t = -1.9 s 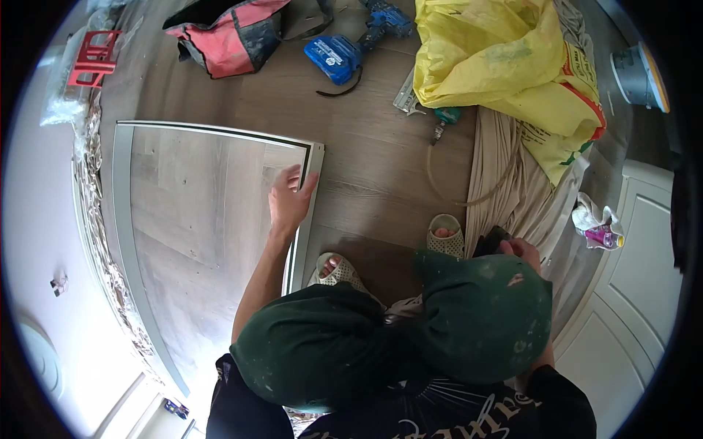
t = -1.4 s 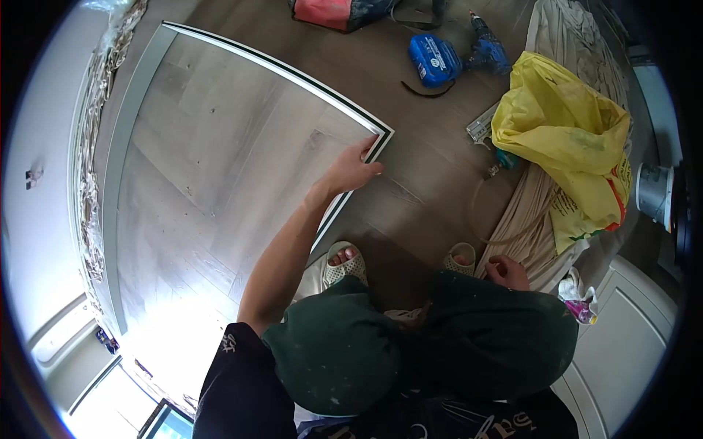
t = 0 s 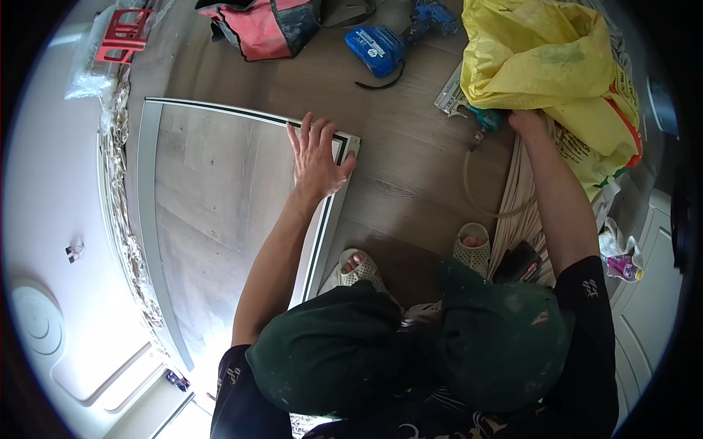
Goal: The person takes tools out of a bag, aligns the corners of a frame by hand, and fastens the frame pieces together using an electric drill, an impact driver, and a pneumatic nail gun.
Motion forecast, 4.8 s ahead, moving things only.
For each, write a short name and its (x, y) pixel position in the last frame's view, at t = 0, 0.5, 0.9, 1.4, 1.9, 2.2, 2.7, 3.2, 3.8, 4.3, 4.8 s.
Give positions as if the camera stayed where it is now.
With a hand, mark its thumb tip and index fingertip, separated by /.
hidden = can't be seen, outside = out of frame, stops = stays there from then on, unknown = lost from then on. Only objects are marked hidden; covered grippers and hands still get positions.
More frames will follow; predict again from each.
teal pneumatic nail gun: (470, 105) (508, 165) (462, 155) (418, 86) (409, 50) (402, 75) (391, 94) (386, 91) (430, 77) (495, 87) (479, 89)
yellow plastic bag: (549, 71) (553, 70) (529, 64) (508, 32) (534, 33) (524, 37) (521, 45) (527, 48) (546, 54) (555, 63) (574, 63)
right hand: (504, 92)/(510, 80) (506, 129)/(509, 136) (452, 152)/(452, 157) (408, 84)/(412, 91) (394, 38)/(409, 47) (388, 60)/(407, 69) (377, 84)/(391, 99) (372, 85)/(389, 98) (440, 92)/(434, 77) (497, 100)/(507, 73) (384, 30)/(405, 31)

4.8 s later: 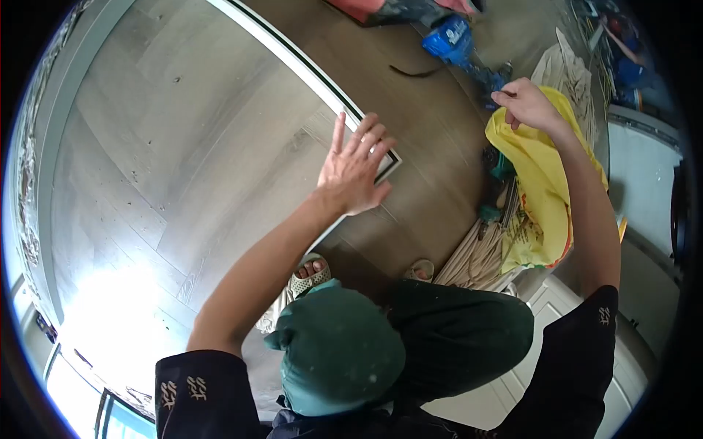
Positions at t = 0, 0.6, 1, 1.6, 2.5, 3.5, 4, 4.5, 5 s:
blue cordless drill: (470, 59) (470, 59) (483, 68) (493, 124) (479, 138) (478, 134) stops
left hand: (389, 181)/(389, 138) (384, 188)/(388, 142) (383, 179)/(377, 137) (374, 181)/(365, 167) stops
right hand: (492, 100)/(499, 111) (478, 59)/(460, 70) (503, 64)/(493, 65) (499, 116)/(475, 118) (461, 119)/(452, 132) (463, 120)/(453, 133) (461, 116)/(457, 126) (462, 118)/(458, 127) (459, 122)/(454, 132)

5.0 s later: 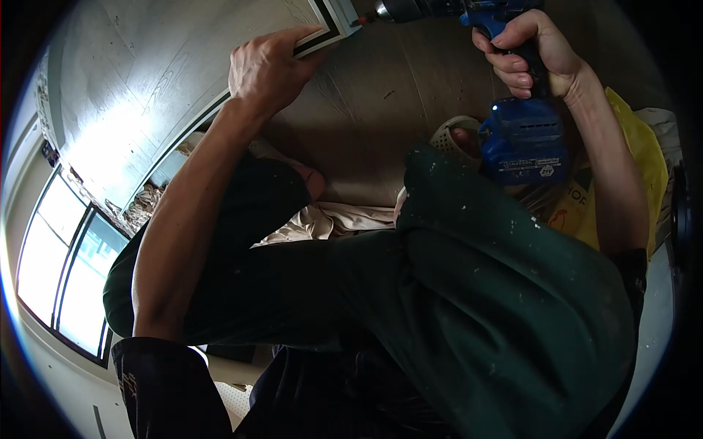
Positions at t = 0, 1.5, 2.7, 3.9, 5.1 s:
blue cordless drill: (521, 68) (524, 56) (639, 112) stops
small metal screw: hidden hidden hidden (478, 31) (542, 104)
left hand: (325, 49)/(320, 31) (326, 48)/(314, 33) (347, 41)/(308, 35) (603, 133)/(591, 114) (603, 111)/(594, 98)

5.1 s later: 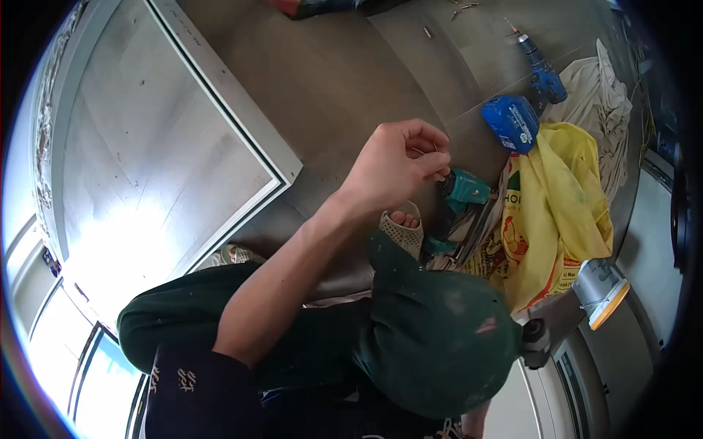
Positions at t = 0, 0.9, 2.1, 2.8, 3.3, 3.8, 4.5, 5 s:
black and red impact driver: (535, 342) (416, 209) (392, 168) (388, 164) (385, 163) (383, 164) (373, 162) (373, 165)
small metal screw: (445, 160) (349, 184) (314, 160) (316, 165) (313, 165) stops
left hand: (448, 155)/(445, 148) (306, 191)/(313, 187) (292, 188)/(277, 184) (297, 181)/(280, 186) stops
right hand: (497, 335)/(507, 324) (401, 234)/(394, 216) (381, 170)/(368, 171) (377, 168)/(368, 171) (376, 168)/(371, 172) (374, 168)/(370, 171) (367, 167)/(369, 172) (367, 169)/(370, 175)

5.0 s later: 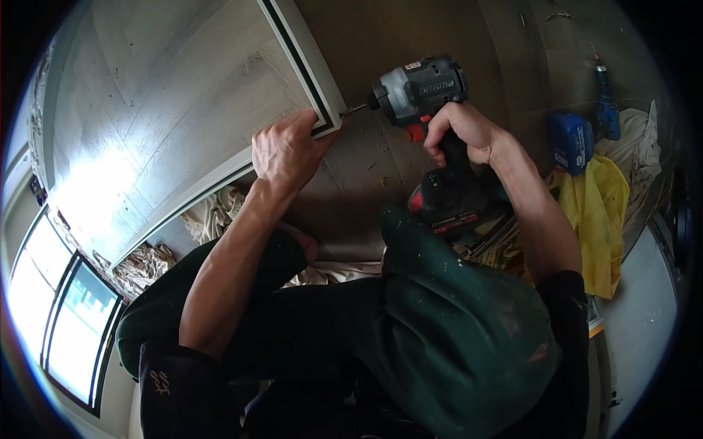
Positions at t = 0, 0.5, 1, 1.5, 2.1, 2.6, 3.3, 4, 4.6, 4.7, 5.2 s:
black and red impact driver: (439, 136) (452, 159) (433, 181) (445, 158) (454, 134) (482, 137) (509, 142) (460, 120) (400, 96) (402, 97) (405, 96)
left hand: (341, 125)/(310, 133) (344, 126)/(312, 134) (343, 126)/(310, 133) (319, 144)/(305, 119) (316, 149)/(310, 121) (330, 138)/(309, 125) (343, 132)/(311, 121) (341, 137)/(297, 127) (327, 140)/(295, 134) (306, 132)/(281, 130) unknown
right hand: (430, 138)/(433, 146) (429, 137)/(431, 143) (430, 134)/(427, 138) (471, 104)/(447, 100) (466, 81)/(447, 76) (468, 82)/(449, 77) (468, 85)/(455, 81) (468, 84)/(449, 77) stops

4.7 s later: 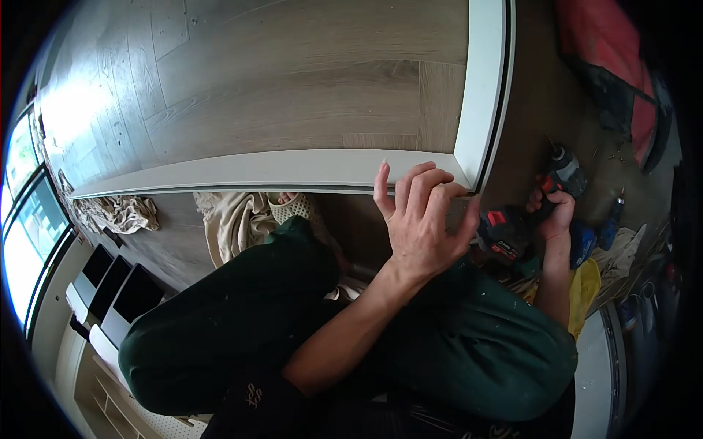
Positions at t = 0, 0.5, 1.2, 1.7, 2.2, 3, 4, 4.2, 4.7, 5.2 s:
teal pneumatic nail gun: (526, 271) (526, 271) (526, 271) (526, 271) (526, 271) (526, 271) (526, 271) (524, 338) hidden hidden
black and red impact driver: (538, 205) (537, 202) (530, 193) (530, 192) (532, 195) (544, 156) (551, 164) stops
right hand: (553, 195)/(537, 176) (553, 194)/(538, 175) (552, 195)/(540, 178) (551, 196)/(540, 182) (555, 196)/(548, 190) (562, 186)/(555, 183) (497, 368)/(500, 360) (513, 364)/(513, 355) unknown

